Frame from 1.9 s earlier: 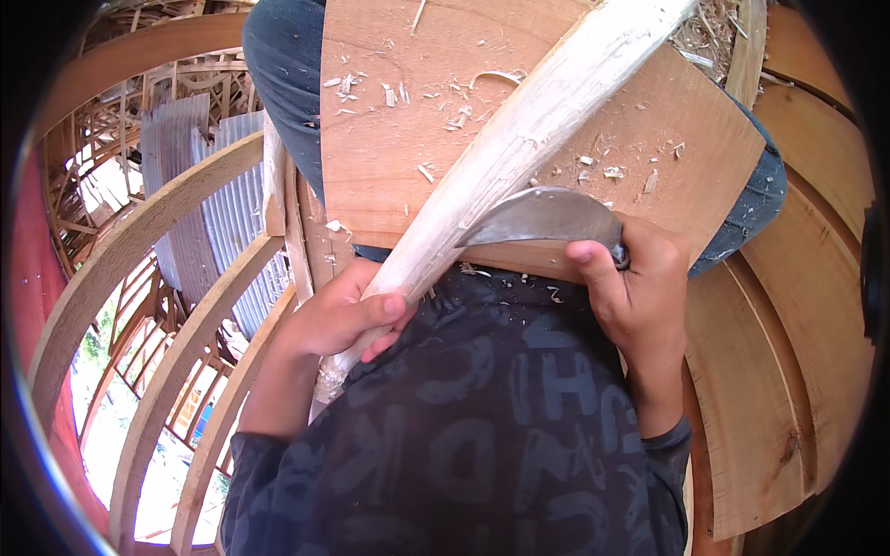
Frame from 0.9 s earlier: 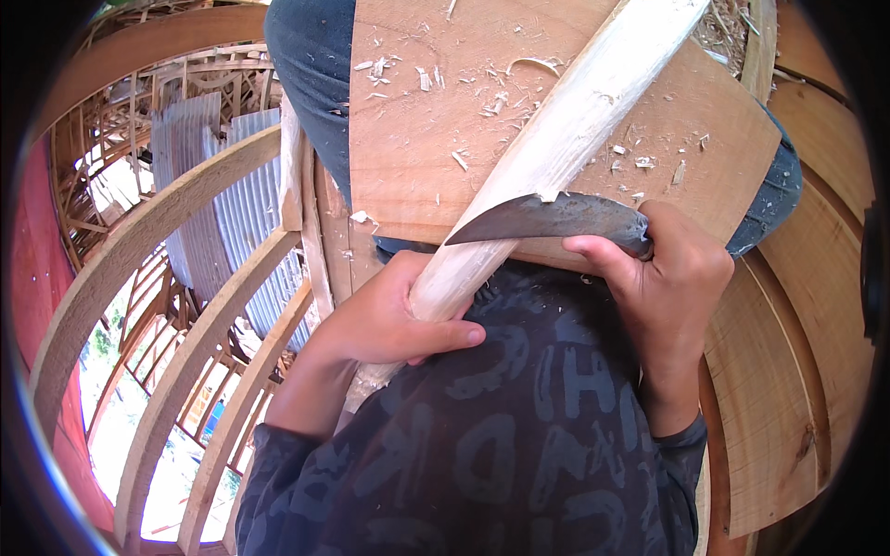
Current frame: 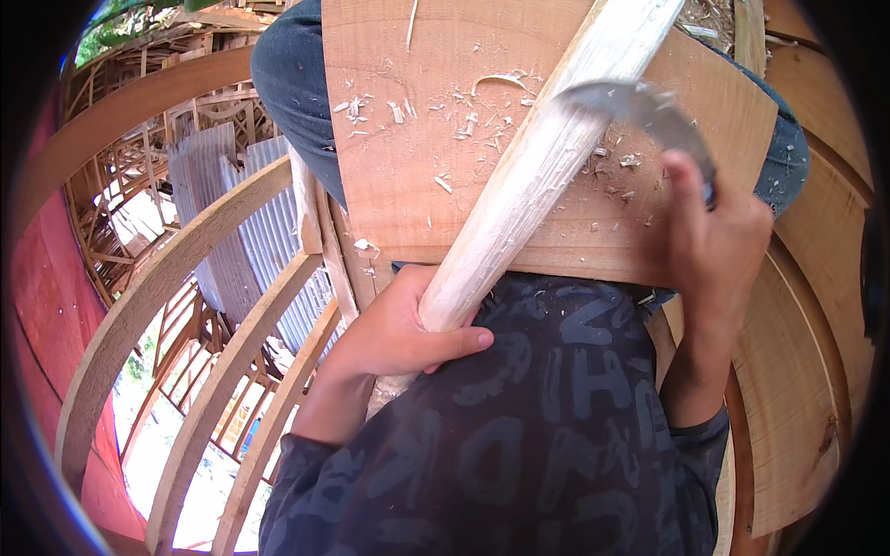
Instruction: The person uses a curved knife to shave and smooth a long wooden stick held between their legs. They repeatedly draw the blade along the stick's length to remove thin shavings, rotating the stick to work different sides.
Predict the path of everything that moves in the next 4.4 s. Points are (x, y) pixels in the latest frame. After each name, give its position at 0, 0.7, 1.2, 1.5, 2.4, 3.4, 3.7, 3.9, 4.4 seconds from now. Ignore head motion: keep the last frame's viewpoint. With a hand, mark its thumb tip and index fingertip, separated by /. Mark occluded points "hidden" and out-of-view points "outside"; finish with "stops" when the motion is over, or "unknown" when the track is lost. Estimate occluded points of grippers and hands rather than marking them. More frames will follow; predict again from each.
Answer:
long pale wooden stick: (540, 160) (515, 141) (520, 149) (530, 157) (533, 151) (542, 100) (560, 101) (555, 104) (591, 58)
curved metal knife: (656, 118) (522, 250) (599, 168) (762, 132) (818, 106) (779, 50) (788, 57) (811, 132) (546, 213)
flat plywood board: (535, 139) (535, 139) (535, 139) (535, 139) (535, 139) (561, 141) stops
left hand: (493, 347)/(461, 328) (462, 350)/(447, 316) (474, 349)/(458, 316) (474, 352)/(458, 323) (482, 348)/(463, 322) (476, 330)/(471, 303) (471, 335)/(472, 306) (465, 347)/(459, 319) (474, 330)/(471, 306)
right hand: (685, 151)/(714, 198) (517, 282)/(603, 281) (601, 190)/(663, 197) (743, 160)/(747, 206) (807, 136)/(794, 197) (734, 91)/(766, 113) (746, 73)/(769, 111) (788, 129)/(779, 156) (541, 254)/(614, 258)

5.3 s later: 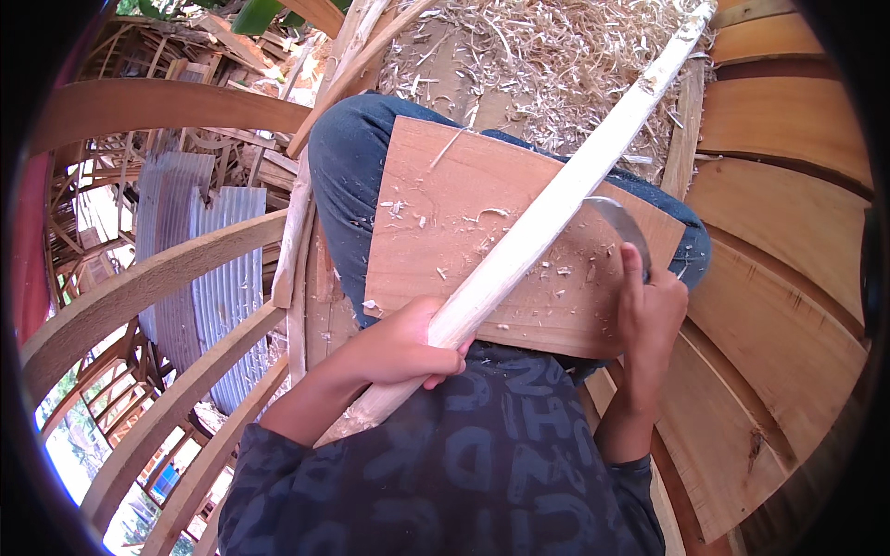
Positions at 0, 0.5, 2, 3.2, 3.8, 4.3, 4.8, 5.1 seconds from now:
curved metal knife: (629, 231) (561, 270) (537, 285) (514, 301) (630, 232) (558, 264) (515, 300) (634, 226)
right hand: (603, 258)/(630, 298) (568, 283)/(608, 312) (546, 294)/(591, 319) (517, 314)/(570, 331) (615, 251)/(639, 288) (564, 273)/(604, 302) (513, 316)/(566, 327) (609, 250)/(633, 292)

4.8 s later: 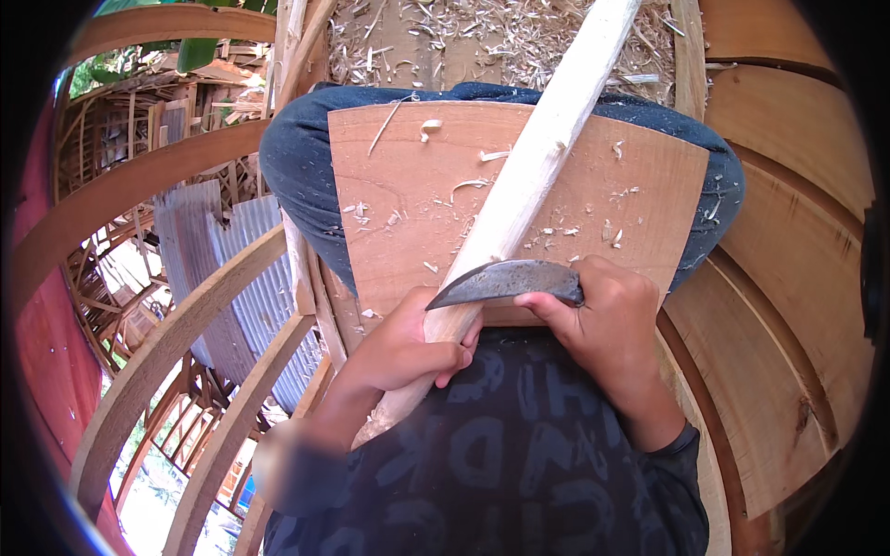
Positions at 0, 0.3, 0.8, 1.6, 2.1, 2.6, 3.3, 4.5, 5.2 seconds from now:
curved metal knife: (520, 278) (647, 163) (589, 172) (599, 173) (591, 170) (579, 157) (601, 99) (617, 124) (675, 96)
left hand: (469, 355)/(470, 341) (465, 361)/(464, 346) (462, 361)/(461, 344) (467, 357)/(467, 342) (472, 355)/(466, 337) (465, 358)/(465, 341) (460, 360)/(460, 342) (443, 368)/(445, 343) (446, 368)/(448, 347)
right hand: (518, 300)/(585, 297) (621, 200)/(660, 241) (575, 204)/(631, 231) (587, 208)/(639, 242) (589, 200)/(639, 230) (570, 196)/(623, 233) (587, 154)/(635, 193) (617, 157)/(648, 205) (668, 135)/(680, 186)

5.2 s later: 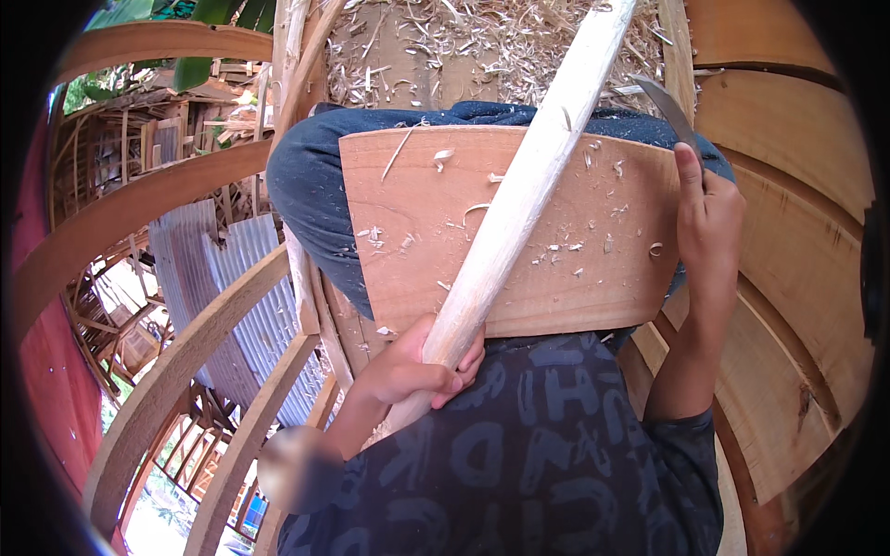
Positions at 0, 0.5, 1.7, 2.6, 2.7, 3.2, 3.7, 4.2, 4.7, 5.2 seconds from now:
long pale wooden stick: (520, 197) (528, 202) (528, 197) (532, 207) (535, 198) (556, 168) (546, 181) (536, 198) (505, 213) (487, 208)
curved metal knife: (672, 111) (553, 233) (565, 210) (716, 134) (687, 154) (603, 195) (611, 237) (543, 289) (652, 223) (599, 222)
left hand: (463, 385)/(462, 365) (476, 374)/(467, 356) (471, 372)/(466, 352) (471, 369)/(468, 334) (477, 356)/(467, 316) (488, 334)/(454, 307) (465, 420)/(470, 366) (466, 405)/(465, 344) (440, 386)/(467, 344) (409, 409)/(392, 325)
right hand: (666, 150)/(677, 197) (576, 232)/(631, 253) (560, 241)/(617, 252) (708, 164)/(712, 225) (679, 182)/(688, 239) (548, 250)/(564, 299) (583, 255)/(594, 290) (542, 316)/(562, 306) (615, 267)/(618, 280) (576, 278)/(582, 296)

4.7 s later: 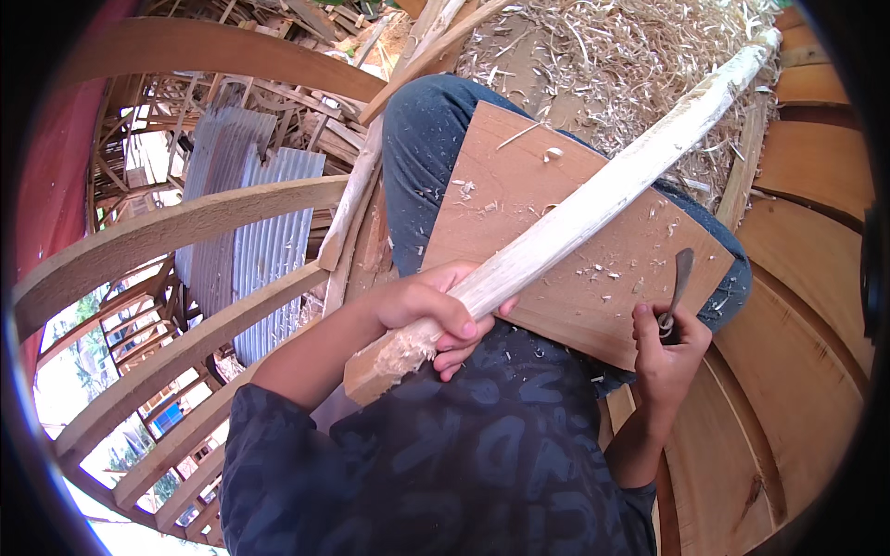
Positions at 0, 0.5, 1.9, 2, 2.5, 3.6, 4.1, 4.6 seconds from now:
long pale wooden stick: (587, 211) (569, 206) (598, 237) (598, 238) (596, 246) (586, 244) stops
curved metal knife: (681, 281) (643, 260) (514, 362) (517, 360) (527, 375) (678, 322) (527, 338) (655, 312)
left hand: (472, 332)/(504, 311) (423, 350)/(436, 272) (440, 409)/(489, 378) (441, 409)/(490, 377) (452, 405)/(506, 371) (444, 388)/(503, 365) (438, 378)/(500, 360) (434, 380)/(497, 368)
right hand: (640, 305)/(638, 319) (609, 297)/(605, 318) (518, 386)/(569, 397) (523, 382)/(574, 395) (533, 392)/(579, 406) (669, 336)/(663, 361) (528, 360)/(578, 374) (645, 330)/(653, 360)

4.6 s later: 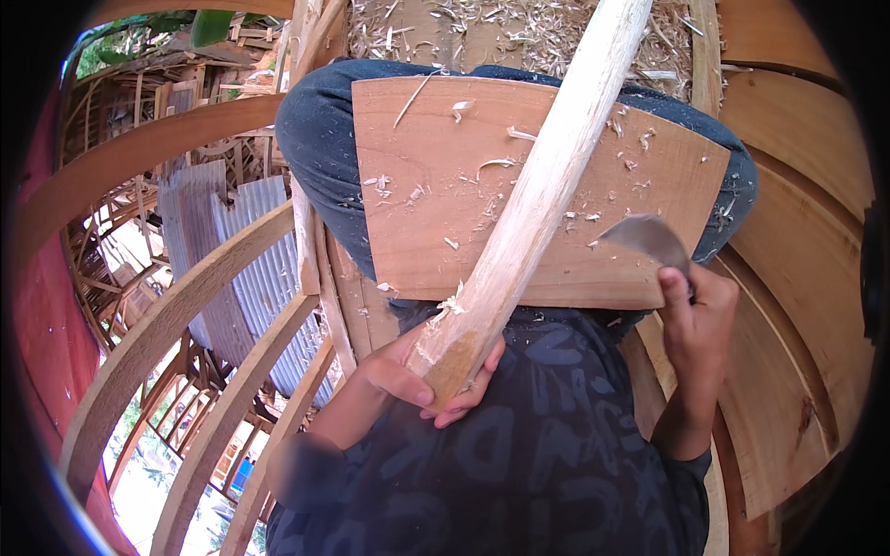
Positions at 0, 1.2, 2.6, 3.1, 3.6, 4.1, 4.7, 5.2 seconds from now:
long pale wooden stick: (545, 188) (532, 201) (537, 207) (540, 202) (542, 206) stops
curved metal knife: (656, 240) (646, 186) (536, 308) (512, 332) (647, 250) (671, 174) (664, 185) (543, 300)
left hand: (423, 402)/(494, 358) (419, 413)/(485, 366) (422, 411)/(496, 365) (425, 409)/(496, 360) (427, 419)/(498, 370) (426, 423)/(495, 376) (431, 428)/(497, 376) (436, 420)/(500, 369)
right hand: (649, 269)/(668, 293) (632, 229)/(660, 261) (548, 327)/(613, 325) (528, 350)/(584, 342) (638, 277)/(660, 296) (650, 217)/(669, 252) (647, 223)/(670, 261) (545, 324)/(608, 321)

